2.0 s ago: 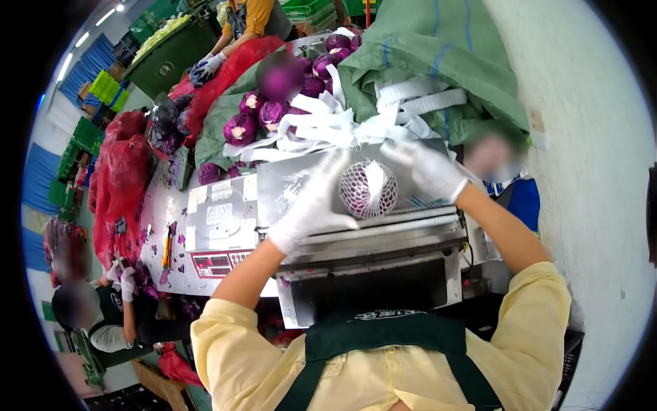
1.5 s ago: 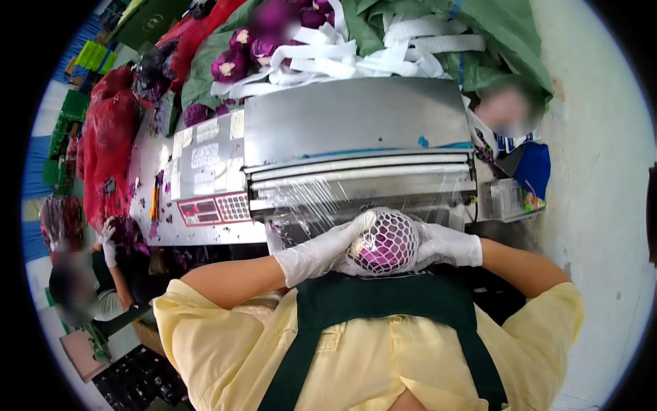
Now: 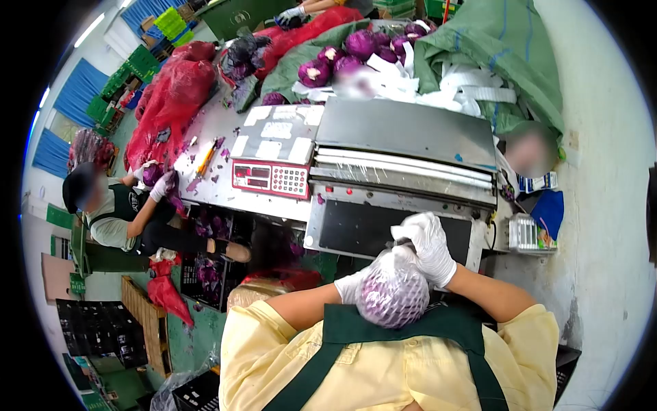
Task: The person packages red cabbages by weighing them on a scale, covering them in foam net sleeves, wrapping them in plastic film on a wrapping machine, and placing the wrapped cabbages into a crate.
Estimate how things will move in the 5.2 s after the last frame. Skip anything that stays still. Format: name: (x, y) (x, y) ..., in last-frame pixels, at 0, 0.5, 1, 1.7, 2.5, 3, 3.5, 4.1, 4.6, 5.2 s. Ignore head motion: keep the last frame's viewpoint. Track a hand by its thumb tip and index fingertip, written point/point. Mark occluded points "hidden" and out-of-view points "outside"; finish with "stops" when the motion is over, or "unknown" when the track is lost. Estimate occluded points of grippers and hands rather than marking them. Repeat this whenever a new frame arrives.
red cabbage in foam net: (392, 293) (335, 199) (564, 350) hidden hidden hidden hidden hidden hidden hidden
red cabbage: (314, 73) (314, 73) (314, 73) (314, 73) (317, 73) (283, 75) (274, 131) (278, 138) stops
white foam net sleeve: hidden hidden hidden hidden hidden hidden hidden (371, 60) (332, 143) (351, 186)
clear plastic film: (395, 269) (335, 202) (579, 360) hidden hidden hidden hidden hidden hidden hidden
left hand: (397, 261)/(409, 259) (309, 158)/(346, 177) (480, 210)/(491, 225) (361, 183)/(374, 185) (316, 61)/(306, 62) (281, 72)/(268, 64) (278, 149)/(258, 123) (268, 146)/(253, 131) (300, 118)/(305, 115) (274, 187)/(278, 188)
right hand: (395, 248)/(398, 234) (361, 151)/(361, 153) (563, 360)/(575, 328) (526, 333)/(535, 329) (579, 279)/(579, 282) (549, 226)/(550, 226) (504, 161)/(499, 154) (367, 54)/(377, 49) (334, 137)/(344, 145) (318, 192)/(319, 196)

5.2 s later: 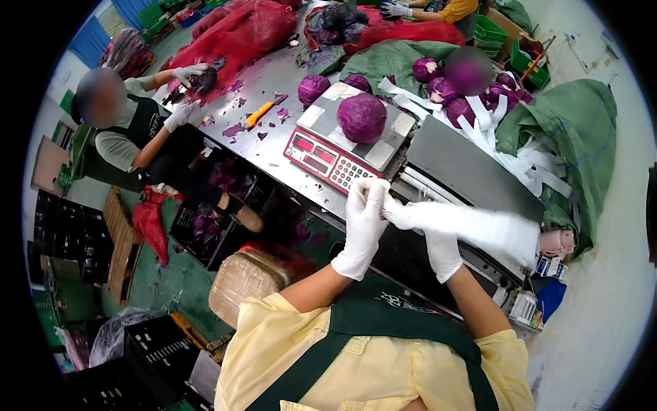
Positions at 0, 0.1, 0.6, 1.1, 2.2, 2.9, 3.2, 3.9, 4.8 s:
red cabbage: (361, 118) (361, 118) (361, 118) (355, 148) (470, 248) (504, 170) (515, 165) (515, 165) (480, 254)
white foam net sleeve: (462, 223) (451, 221) (355, 104) (357, 143) (472, 250) (504, 171) (514, 166) (514, 166) (480, 254)
clear plastic film: hidden hidden hidden hidden hidden hidden hidden (518, 200) (481, 223)
left hand: (386, 187)/(387, 188) (391, 197)/(396, 202) (322, 96)/(317, 97) (333, 119)/(352, 123) (435, 184)/(433, 152) (515, 131)/(513, 149) (489, 140)/(498, 126) (468, 146)/(472, 154) (490, 219)/(468, 252)
right hand: (418, 208)/(416, 213) (430, 198)/(429, 204) (386, 93)/(387, 101) (377, 117)/(369, 120) (503, 222)/(481, 215) (526, 169)/(514, 167) (541, 195)/(545, 178) (559, 224)/(559, 225) (487, 282)/(474, 273)

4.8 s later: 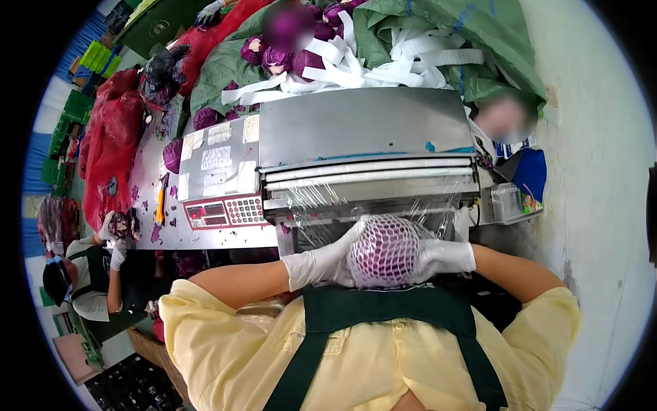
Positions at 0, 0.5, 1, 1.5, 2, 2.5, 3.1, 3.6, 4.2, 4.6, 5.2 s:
red cabbage: (384, 250) (379, 259) (373, 279) (366, 308) (344, 301) (294, 326) outside (522, 369) (528, 356) hidden hidden
red cabbage: (174, 155) (174, 155) (174, 155) (174, 155) (174, 155) (174, 155) (174, 155) (174, 155) (174, 155) (174, 155) (174, 170)
white foam net sleeve: (384, 250) (379, 259) (373, 279) (366, 308) (344, 301) (294, 326) outside (522, 369) (528, 356) hidden hidden
clear plastic film: (370, 211) (379, 247) (373, 274) (366, 306) (346, 300) (297, 323) (542, 410) (520, 366) (526, 354) hidden hidden
left hand: (363, 215)/(379, 243) (315, 277)/(323, 282) (341, 309)/(330, 299) (297, 305)/(305, 310) (333, 298)/(343, 293) (289, 287)/(311, 276) (524, 403)/(531, 350) (520, 344)/(518, 326) (497, 343)/(496, 328) (225, 276)/(229, 258) (162, 159)/(161, 166)
right hand: (415, 269)/(400, 260) (436, 269)/(433, 268) (436, 260)/(433, 278) (429, 280)/(430, 296) (356, 299)/(358, 294) (314, 287)/(298, 278) outside/(562, 391) (538, 369)/(524, 363) (538, 359)/(528, 357) (549, 390)/(558, 389) (463, 303)/(494, 291)

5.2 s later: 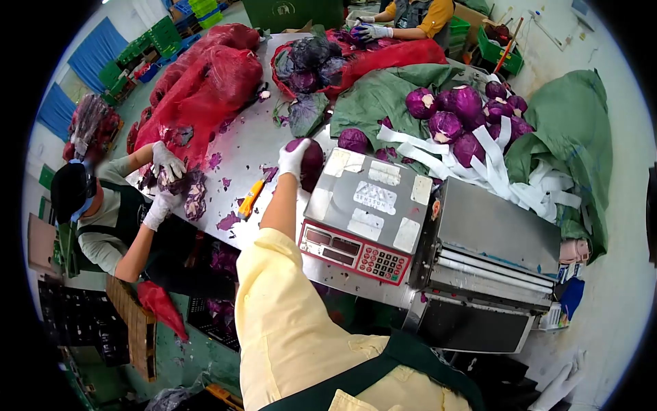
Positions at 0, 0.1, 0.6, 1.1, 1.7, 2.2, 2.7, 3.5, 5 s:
red cabbage: (305, 159) (298, 157) (366, 194) (372, 169) (375, 185) (370, 201) (370, 201) (366, 203) (545, 248)
white foam net sleeve: hidden hidden hidden hidden (558, 175) (535, 322) (491, 355) (364, 195) (541, 249)
left hand: (309, 142)/(292, 146) (293, 140)/(291, 148) (356, 159)/(374, 178) (394, 152)/(379, 142) (395, 168)/(372, 154) (534, 283)/(528, 268) (464, 320)/(463, 316) (341, 204)/(339, 199) (554, 224)/(553, 227)
right hand: (571, 362)/(582, 357) (571, 354)/(581, 346) (561, 298)/(562, 285) (575, 250)/(575, 247) (566, 178)/(566, 177) (542, 287)/(533, 284) (477, 317)/(477, 318) (386, 184)/(376, 191) (562, 231)/(552, 228)

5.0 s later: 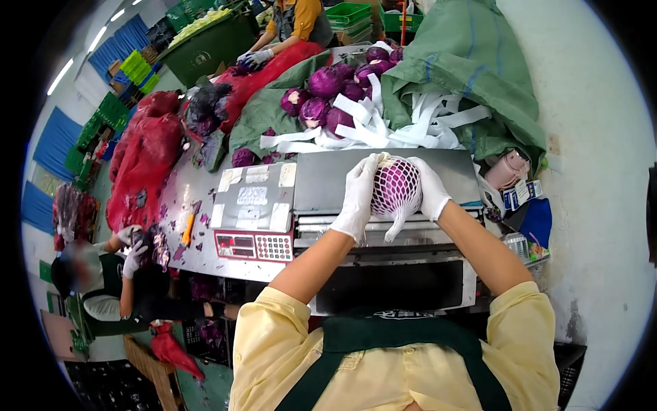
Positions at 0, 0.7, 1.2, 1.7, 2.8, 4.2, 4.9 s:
red cabbage: (394, 187) (410, 177) (410, 177) (410, 177) (403, 289) (332, 344) outside
white foam net sleeve: (394, 190) (409, 179) (409, 179) (409, 179) (402, 289) (334, 343) (548, 410)
clear plastic film: hidden hidden (393, 225) (408, 153) (401, 279) (323, 346) outside
left hand: (374, 159)/(386, 161) (359, 173)/(361, 158) (337, 222)/(354, 217) (369, 167)/(357, 125) (352, 309)/(353, 307) (297, 293)/(326, 292) (557, 353)/(555, 327)
right hand: (410, 160)/(397, 163) (457, 172)/(455, 165) (447, 220)/(446, 220) (471, 147)/(464, 140) (449, 293)/(437, 295) (329, 300)/(325, 296) outside/(567, 406)

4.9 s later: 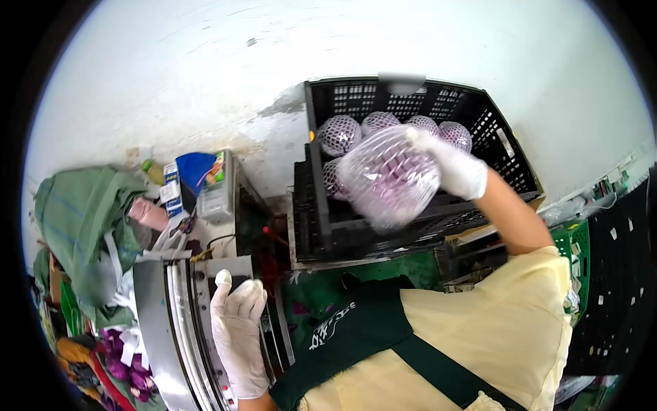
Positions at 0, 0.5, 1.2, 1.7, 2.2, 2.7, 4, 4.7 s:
red cabbage: (390, 177) (434, 174) hidden hidden hidden hidden hidden hidden
red cabbage: (137, 390) (137, 390) (137, 390) (136, 386) (137, 384) (146, 388) outside outside
white foam net sleeve: (390, 177) (435, 175) hidden hidden hidden hidden hidden hidden
white foam net sleeve: hidden hidden hidden hidden hidden hidden (163, 393) outside
clear plastic film: (390, 177) (432, 173) hidden hidden hidden hidden hidden hidden
left hand: (214, 317)/(221, 275) (241, 298)/(249, 284) outside (135, 383)/(133, 396) (132, 382)/(133, 392) (141, 399)/(141, 389) outside outside
right hand: (406, 133)/(377, 149) (422, 155)/(423, 152) (206, 354)/(202, 350) (196, 355)/(195, 351) (191, 347)/(190, 343) (189, 367)/(187, 362) (163, 392)/(164, 386) outside

